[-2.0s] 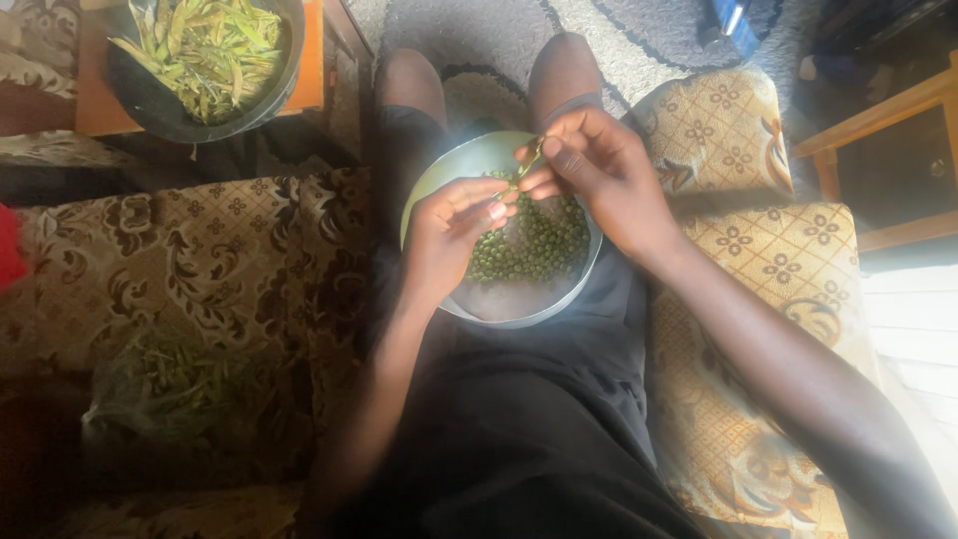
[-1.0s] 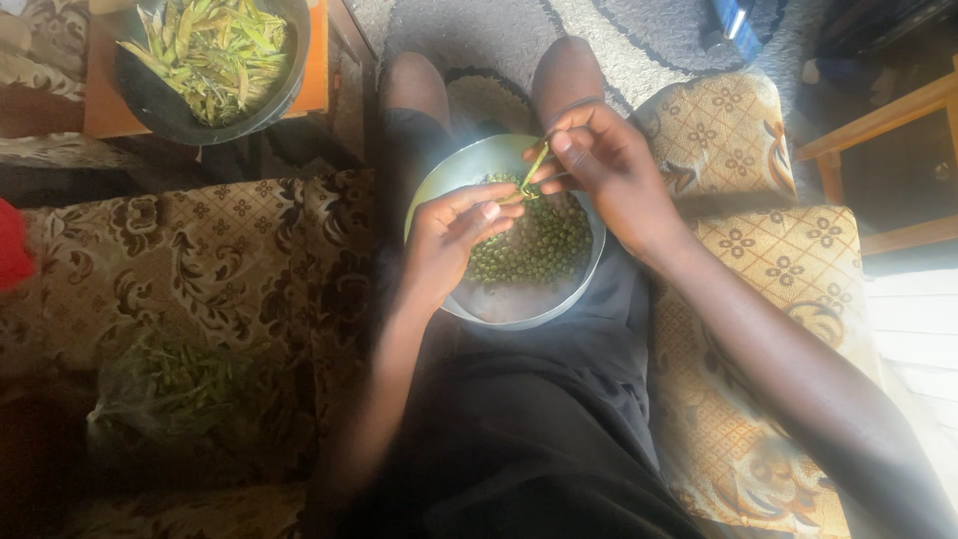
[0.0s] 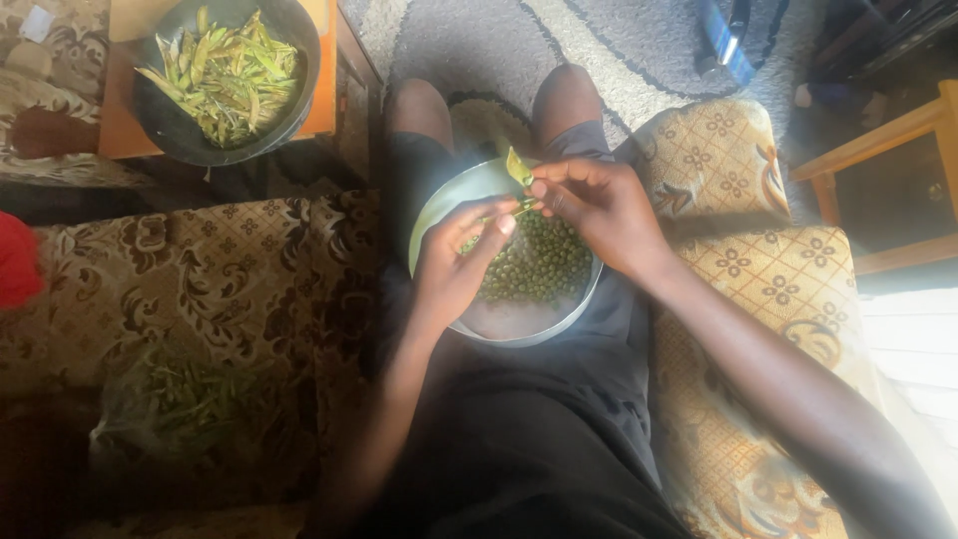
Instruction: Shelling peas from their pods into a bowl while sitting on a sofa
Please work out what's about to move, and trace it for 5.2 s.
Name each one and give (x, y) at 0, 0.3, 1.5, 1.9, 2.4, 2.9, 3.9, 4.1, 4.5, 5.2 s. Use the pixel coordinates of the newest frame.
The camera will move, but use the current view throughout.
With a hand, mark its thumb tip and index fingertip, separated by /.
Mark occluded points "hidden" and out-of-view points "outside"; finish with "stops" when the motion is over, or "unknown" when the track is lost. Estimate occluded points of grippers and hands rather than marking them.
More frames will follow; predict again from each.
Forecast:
green pea pod: (519, 183) (506, 205) (510, 217) (502, 222) (503, 221) hidden hidden hidden hidden hidden
green pea pod: hidden hidden hidden hidden hidden hidden hidden (315, 313) (429, 229) (495, 219)
left hand: (513, 223)/(512, 199) (524, 222)/(515, 204) (518, 226)/(503, 209) (482, 237)/(497, 204) (498, 240)/(496, 215) (175, 128)/(162, 99) (298, 373)/(305, 373) (319, 326)/(310, 306) (431, 247)/(433, 217) (524, 225)/(511, 222)
right hand: (530, 189)/(526, 175) (522, 215)/(508, 206) (522, 214)/(509, 205) (526, 212)/(514, 200) (525, 217)/(512, 204) (550, 200)/(543, 188) (554, 187)/(550, 173) (594, 161)/(585, 148) outside unknown

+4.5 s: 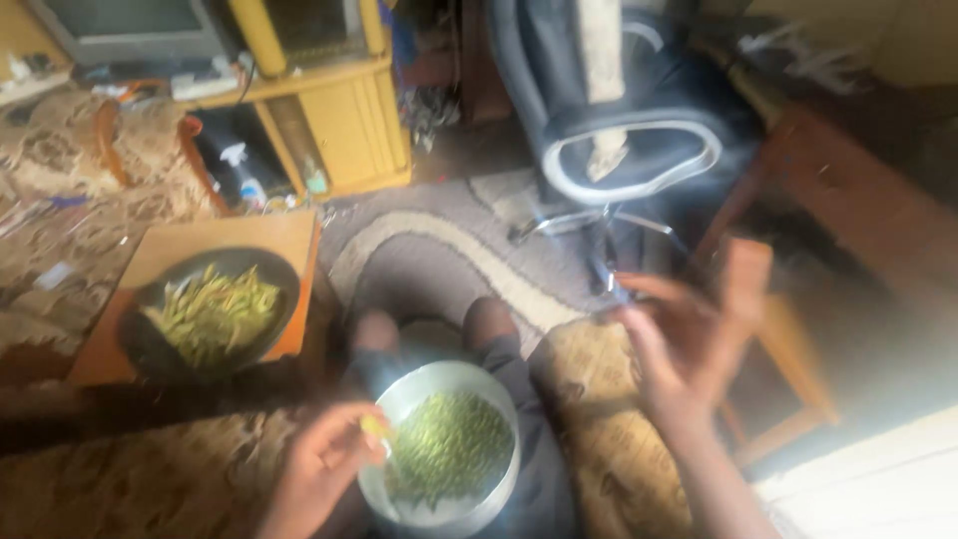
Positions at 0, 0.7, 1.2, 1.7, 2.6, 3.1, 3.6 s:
green pea pod: (374, 428) (428, 416) (436, 425) (447, 419) (442, 405) (443, 408) (428, 421)
left hand: (375, 443)/(378, 419) (451, 419)/(441, 418) (464, 417)/(453, 415) (467, 430)/(443, 395) (450, 420)/(440, 394) (464, 414)/(456, 398) (446, 414)/(448, 407)

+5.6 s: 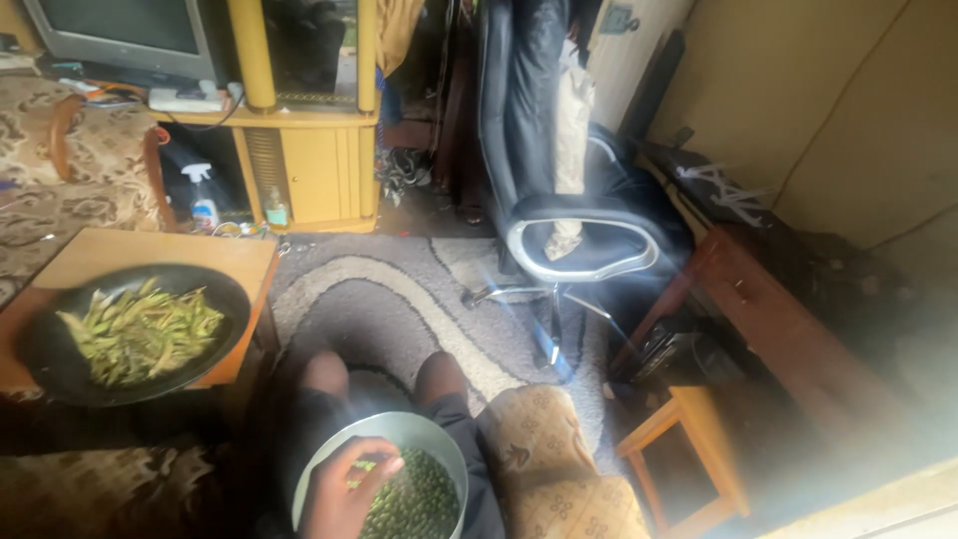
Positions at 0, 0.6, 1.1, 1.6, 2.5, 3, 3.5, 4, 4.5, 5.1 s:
green pea pod: (367, 466) (411, 476) (394, 461) (394, 464) (398, 488) (397, 489) (401, 481) (403, 467) stops
left hand: (396, 462)/(396, 460) (394, 466)/(384, 470) (398, 467)/(383, 454) (399, 464)/(390, 447) (399, 475)/(398, 459) (388, 482)/(399, 471) (395, 480)/(398, 467) (383, 467)/(385, 447) (385, 476)/(385, 450) (392, 475)/(393, 457)
right hand: (830, 302)/(810, 250) (422, 476)/(422, 450) (401, 485)/(394, 456) (397, 489)/(388, 468) (405, 471)/(404, 459) (409, 471)/(403, 481) (404, 474)/(396, 462) (428, 452)/(420, 444) (428, 447)/(423, 439) (421, 457)/(419, 445)

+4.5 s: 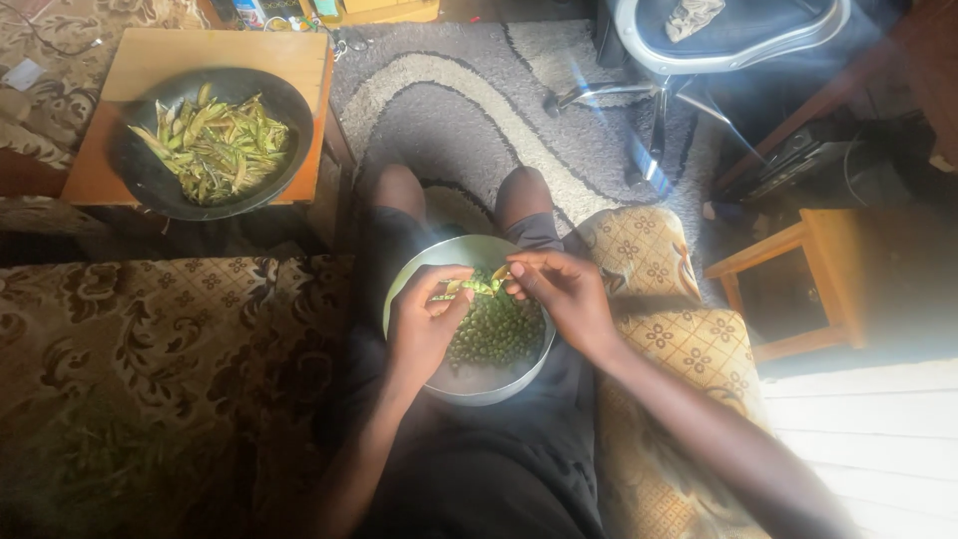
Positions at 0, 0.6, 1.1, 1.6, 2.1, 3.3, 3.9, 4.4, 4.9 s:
green pea pod: (482, 284) (487, 287) (489, 274) (482, 274) (490, 268) (460, 307) (409, 289) hidden hidden
left hand: (467, 294)/(465, 269) (473, 293)/(474, 276) (454, 302)/(487, 257) (465, 296)/(479, 267) (460, 293)/(462, 245) (480, 305)/(484, 296) (442, 273)/(442, 267) (153, 84)/(166, 114) (189, 394)/(171, 422)
right hand: (512, 269)/(506, 260) (504, 279)/(502, 266) (509, 270)/(509, 263) (501, 287)/(500, 273) (513, 282)/(510, 276) (483, 307)/(487, 299) (496, 297)/(493, 275) (522, 286)/(512, 277) (518, 279)/(511, 274)

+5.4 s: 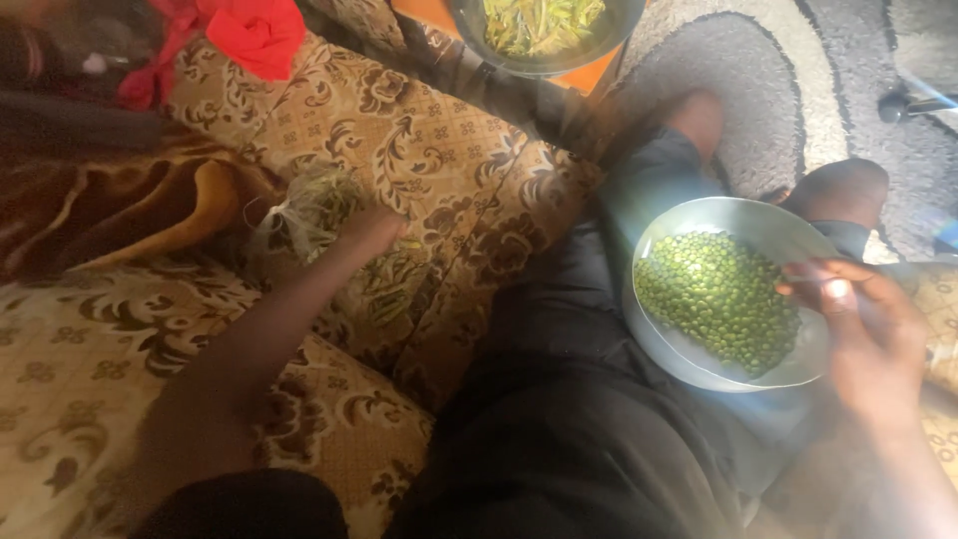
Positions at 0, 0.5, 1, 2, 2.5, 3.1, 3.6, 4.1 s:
green pea pod: hidden hidden (428, 170) (791, 260) (774, 278) (772, 293) (775, 285) (782, 271)
left hand: (387, 239)/(386, 227) (393, 241)/(391, 243) (420, 179)/(416, 184) (787, 273)/(790, 242) (778, 263)/(768, 245) (787, 285)/(775, 268) (775, 277)/(781, 261) (770, 268)/(773, 248)
right hand: (833, 283)/(821, 270) (836, 287)/(820, 274) (831, 285)/(811, 275) (785, 279)/(806, 260) (791, 275)/(793, 264) (791, 285)/(790, 268) (790, 283)/(786, 267) (810, 277)/(806, 264)

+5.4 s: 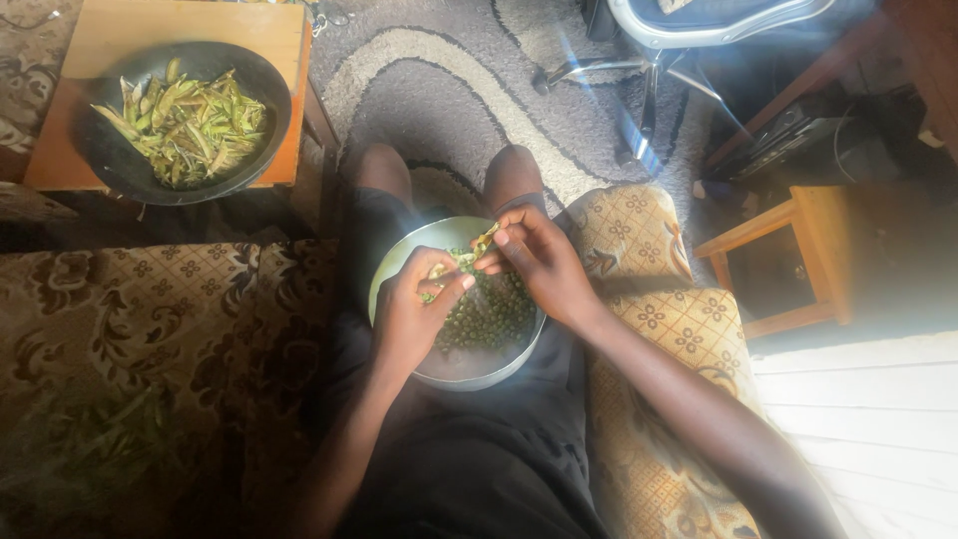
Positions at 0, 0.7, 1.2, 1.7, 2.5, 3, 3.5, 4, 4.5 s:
green pea pod: (469, 258) (466, 260) (471, 248) (471, 248) (461, 261) (459, 268) (461, 274) (283, 150) hidden
left hand: (470, 278)/(451, 268) (469, 290)/(466, 291) (442, 264)/(451, 237) (453, 270)/(410, 209) (465, 275)/(454, 265) (465, 278)/(454, 255) (457, 281)/(442, 269) (286, 169)/(273, 159) (169, 259)/(147, 231)
right hand: (498, 233)/(492, 230) (498, 232)/(492, 230) (490, 238)/(489, 232) (485, 241)/(486, 235) (475, 269)/(469, 252) (470, 291)/(464, 263) (472, 277)/(468, 268) (477, 278)/(471, 288) (500, 271)/(493, 279)

